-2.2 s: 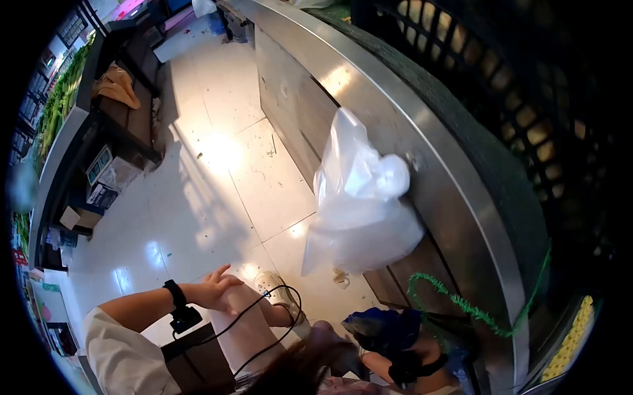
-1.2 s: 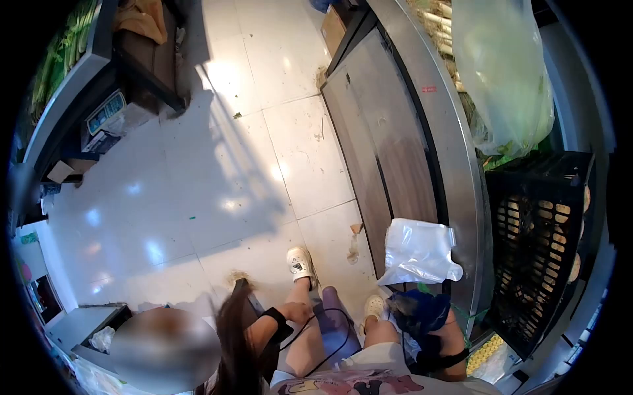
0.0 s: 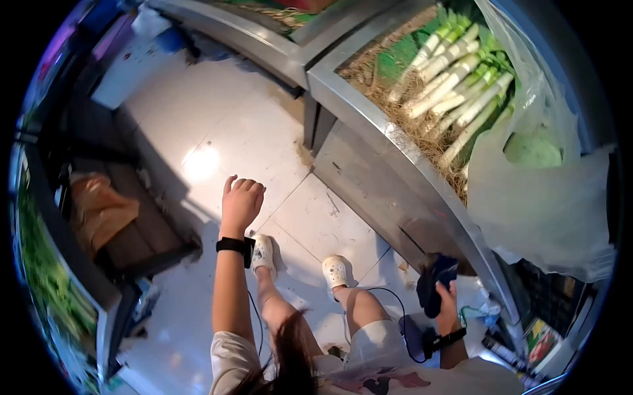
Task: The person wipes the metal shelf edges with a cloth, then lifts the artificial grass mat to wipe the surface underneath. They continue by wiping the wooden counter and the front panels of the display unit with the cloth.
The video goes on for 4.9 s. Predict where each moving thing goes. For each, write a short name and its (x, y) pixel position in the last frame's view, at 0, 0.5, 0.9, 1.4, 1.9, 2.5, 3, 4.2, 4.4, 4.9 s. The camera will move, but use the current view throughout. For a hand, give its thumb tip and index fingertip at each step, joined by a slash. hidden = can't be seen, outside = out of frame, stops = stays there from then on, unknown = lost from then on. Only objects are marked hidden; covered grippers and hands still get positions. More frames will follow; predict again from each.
dark blue cloth: (436, 282) (444, 257) (437, 239) (439, 233) (424, 216) (369, 163) (429, 218) (440, 234) (458, 260) (440, 224)
left hand: (263, 188)/(261, 189) (294, 142)/(295, 140) (312, 125)/(312, 121) (315, 136)/(315, 131) (316, 140)/(316, 134) (307, 131)/(307, 127) (310, 138)/(309, 134) (322, 146)/(320, 142) (335, 151)/(332, 148) (338, 161)/(334, 156)
right hand: (438, 283)/(440, 270) (446, 255)/(453, 260) (444, 241)/(453, 249) (446, 236)/(455, 243) (418, 210)/(430, 218) (365, 171)/(368, 169) (428, 222)/(435, 222) (435, 236)/(440, 242) (458, 258)/(466, 267) (433, 221)/(447, 231)

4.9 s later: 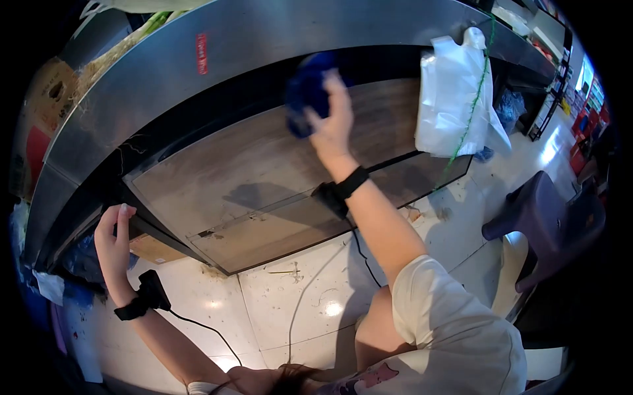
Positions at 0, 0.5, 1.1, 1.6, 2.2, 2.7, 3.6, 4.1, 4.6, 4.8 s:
dark blue cloth: (309, 93) (225, 171) (215, 195) (216, 232) (209, 235) (184, 283) (185, 241) (193, 238) (206, 249) (219, 246)
left hand: (123, 207)/(128, 212) (134, 202)/(149, 194) (129, 199)/(162, 190) (158, 221)/(180, 202) (157, 225)/(158, 213) (137, 228)/(137, 218) (125, 224)/(126, 224) (127, 215)/(126, 208) (163, 238)/(171, 209) (162, 218)/(196, 220)
right hand: (304, 108)/(321, 79) (229, 146)/(205, 148) (212, 165)/(187, 171) (229, 213)/(201, 198) (224, 211)/(201, 201) (204, 228)/(187, 206) (190, 190)/(192, 172) (197, 193)/(196, 172) (199, 167)/(197, 154) (199, 203)/(195, 187)

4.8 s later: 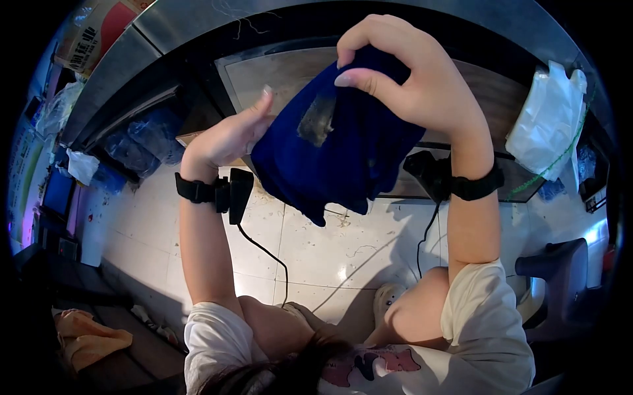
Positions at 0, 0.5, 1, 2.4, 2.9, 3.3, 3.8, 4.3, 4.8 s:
dark blue cloth: (331, 138) (328, 131) (297, 129) (305, 163) (330, 127) (366, 110) (331, 85) (327, 158) (318, 142)
left hand: (271, 93)/(299, 113) (244, 69)/(256, 74) (237, 41)/(237, 36) (282, 92)/(289, 71) (270, 63)/(287, 40) (323, 155)/(328, 133) (235, 66)/(235, 57) (257, 77)/(270, 77) (287, 73)/(293, 69)
right hand: (350, 78)/(353, 62) (363, 71)/(355, 59) (343, 96)/(345, 95) (294, 106)/(281, 78) (303, 65)/(316, 70) (370, 11)/(371, 13) (429, 9)/(428, 11) (375, 55)/(352, 49) (305, 77)/(295, 83)

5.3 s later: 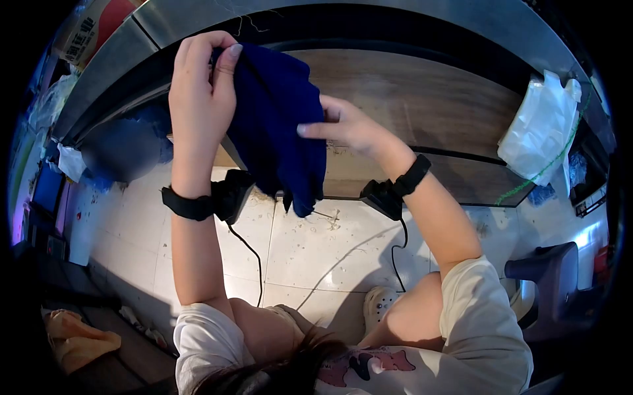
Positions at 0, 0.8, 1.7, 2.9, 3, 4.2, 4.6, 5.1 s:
dark blue cloth: (277, 123) (326, 99) (320, 145) (457, 110) (433, 101) (238, 58) (272, 131) (263, 110)
left hand: (236, 47)/(229, 46) (299, 125)/(309, 90) (258, 123)/(279, 90) (220, 110)/(228, 111) (226, 118)/(234, 118) (162, 151)/(177, 146) (108, 181)/(123, 171) (82, 219)/(94, 214)
right hand: (298, 132)/(287, 110) (347, 49)/(333, 35) (367, 84)/(336, 99) (441, 106)/(466, 102) (411, 99)/(442, 85) (241, 91)/(209, 66) (281, 152)/(270, 137) (268, 143)/(249, 128)

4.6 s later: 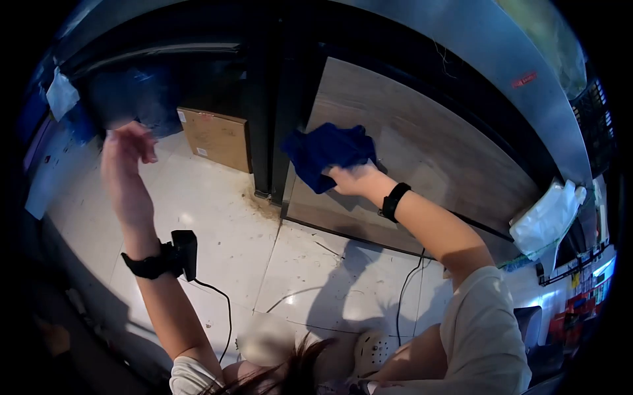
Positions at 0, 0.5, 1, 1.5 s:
dark blue cloth: (328, 153) (327, 126) (327, 166) (343, 183)
left hand: (110, 136)/(141, 131) (47, 189)/(70, 189) (37, 219)/(48, 178) (53, 169)/(94, 171)
right hand: (333, 181)/(323, 158) (320, 165)/(302, 139) (335, 184)/(330, 179) (347, 209)/(341, 202)

